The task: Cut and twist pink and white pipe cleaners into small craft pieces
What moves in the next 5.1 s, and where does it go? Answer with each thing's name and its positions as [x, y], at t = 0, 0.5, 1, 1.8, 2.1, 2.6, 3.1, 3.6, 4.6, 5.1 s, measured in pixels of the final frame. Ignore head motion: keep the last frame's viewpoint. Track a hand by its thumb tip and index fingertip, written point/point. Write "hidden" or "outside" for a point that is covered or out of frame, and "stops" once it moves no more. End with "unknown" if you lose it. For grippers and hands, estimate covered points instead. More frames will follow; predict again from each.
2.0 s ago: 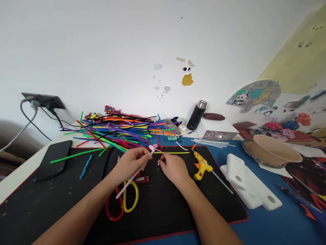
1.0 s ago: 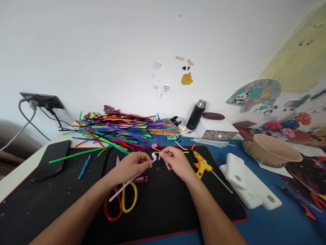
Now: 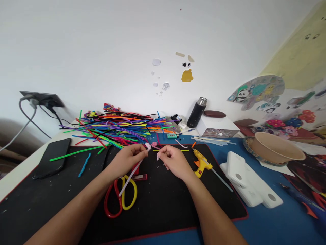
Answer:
long pale pink pipe cleaner: [134, 171] [131, 163] [130, 161] [133, 162] [132, 159] [128, 163] [131, 167] [133, 168] stops
pink and red nail clipper: [140, 178] [140, 178] [140, 178] [143, 180] [144, 165] [146, 159] [146, 157] [147, 158] [150, 159] [150, 162]
left hand: [150, 153]/[145, 159] [143, 142]/[138, 149] [140, 140]/[136, 148] [143, 142]/[138, 150] [141, 140]/[136, 148] [141, 142]/[140, 147] [146, 146]/[145, 153] stops
right hand: [159, 154]/[159, 157] [159, 159]/[158, 161] [141, 174]/[141, 170] [145, 183]/[148, 180] [141, 171]/[146, 174] [146, 158]/[140, 167] [145, 157]/[140, 166] [144, 160]/[144, 165] [142, 161]/[145, 163] [148, 152]/[146, 165]

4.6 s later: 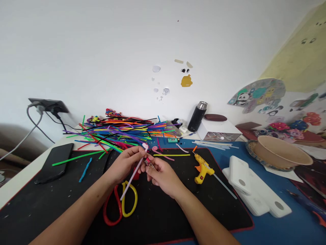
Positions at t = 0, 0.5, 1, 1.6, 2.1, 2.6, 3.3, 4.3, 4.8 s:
long pale pink pipe cleaner: [134, 173] [134, 172] [134, 170] [135, 168] [129, 175] [130, 179] [141, 152] [110, 131] [134, 133]
pink and red nail clipper: [150, 163] [150, 167] [146, 164] [152, 159] [158, 154] [159, 155] [166, 153] [184, 148] [161, 151]
left hand: [148, 152]/[146, 157] [146, 152]/[144, 158] [145, 150]/[144, 156] [146, 148]/[143, 156] [149, 154]/[146, 162] [155, 164]/[149, 171] [154, 157]/[152, 163] [127, 133]/[125, 142] [147, 140]/[142, 148]
right hand: [142, 166]/[145, 168] [148, 157]/[146, 170] [142, 167]/[146, 169] [147, 160]/[152, 165] [154, 154]/[158, 161] [152, 156]/[157, 162] [158, 150]/[161, 158] [186, 137]/[178, 144] [161, 149]/[157, 161]

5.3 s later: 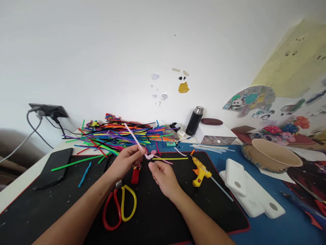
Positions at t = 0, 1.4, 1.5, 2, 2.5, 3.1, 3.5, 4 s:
long pale pink pipe cleaner: [138, 143] [141, 146] [141, 145] [141, 145] [141, 145] stops
left hand: [147, 149]/[143, 157] [150, 152]/[145, 160] [150, 153]/[145, 159] [151, 153]/[146, 159] [152, 154]/[149, 161] [151, 153]/[145, 160] stops

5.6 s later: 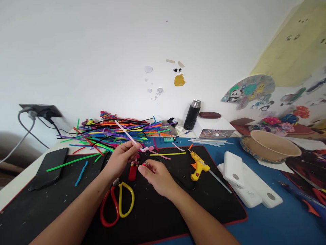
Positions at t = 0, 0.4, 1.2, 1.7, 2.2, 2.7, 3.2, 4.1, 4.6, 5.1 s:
long pale pink pipe cleaner: [130, 137] [133, 140] [145, 141] [138, 141] [125, 153] [132, 169] [141, 171] [138, 183] [134, 185] [131, 187]
pink and red nail clipper: [145, 164] [159, 152] [163, 150] [160, 151] [158, 151] [157, 151] [152, 154] [148, 160] stops
left hand: [142, 144]/[138, 152] [144, 146]/[141, 153] [140, 143]/[139, 146] [145, 155]/[151, 150] [135, 143]/[137, 143] [139, 144]/[140, 149] [144, 156]/[142, 156] [145, 158]/[141, 164] [146, 160]/[140, 165] [146, 161]/[141, 168]
right hand: [139, 165]/[147, 174] [154, 149]/[153, 158] [157, 149]/[157, 156] [154, 151]/[155, 158] [154, 149]/[152, 159] [153, 149]/[150, 160] [150, 153]/[150, 166] [146, 160]/[151, 171] stops

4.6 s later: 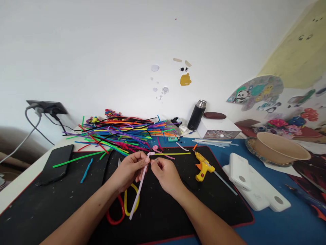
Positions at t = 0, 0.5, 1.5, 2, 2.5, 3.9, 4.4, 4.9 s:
long pale pink pipe cleaner: [141, 184] [138, 186] [132, 188] [131, 188] [140, 178] [136, 175] [133, 174] [132, 176]
pink and red nail clipper: [154, 160] [154, 161] [154, 163] [153, 164] hidden [163, 151] [161, 153] [160, 155]

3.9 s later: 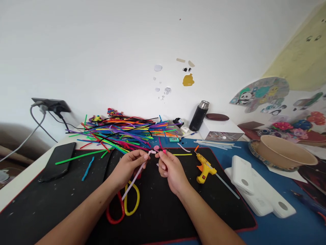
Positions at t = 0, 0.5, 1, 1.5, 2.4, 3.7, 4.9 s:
long pale pink pipe cleaner: [137, 175] [134, 174] [133, 175] [136, 175] [140, 176] [139, 175] [128, 173]
left hand: [150, 155]/[146, 162] [151, 157]/[149, 163] [151, 157]/[150, 163] [154, 160]/[151, 164] [153, 157]/[150, 163] [151, 154]/[148, 160] [152, 158]/[151, 167]
right hand: [160, 150]/[156, 157] [156, 153]/[158, 160] [154, 154]/[158, 161] [154, 155]/[158, 161] [154, 154]/[157, 161] [156, 153]/[155, 158] [153, 156]/[154, 159]

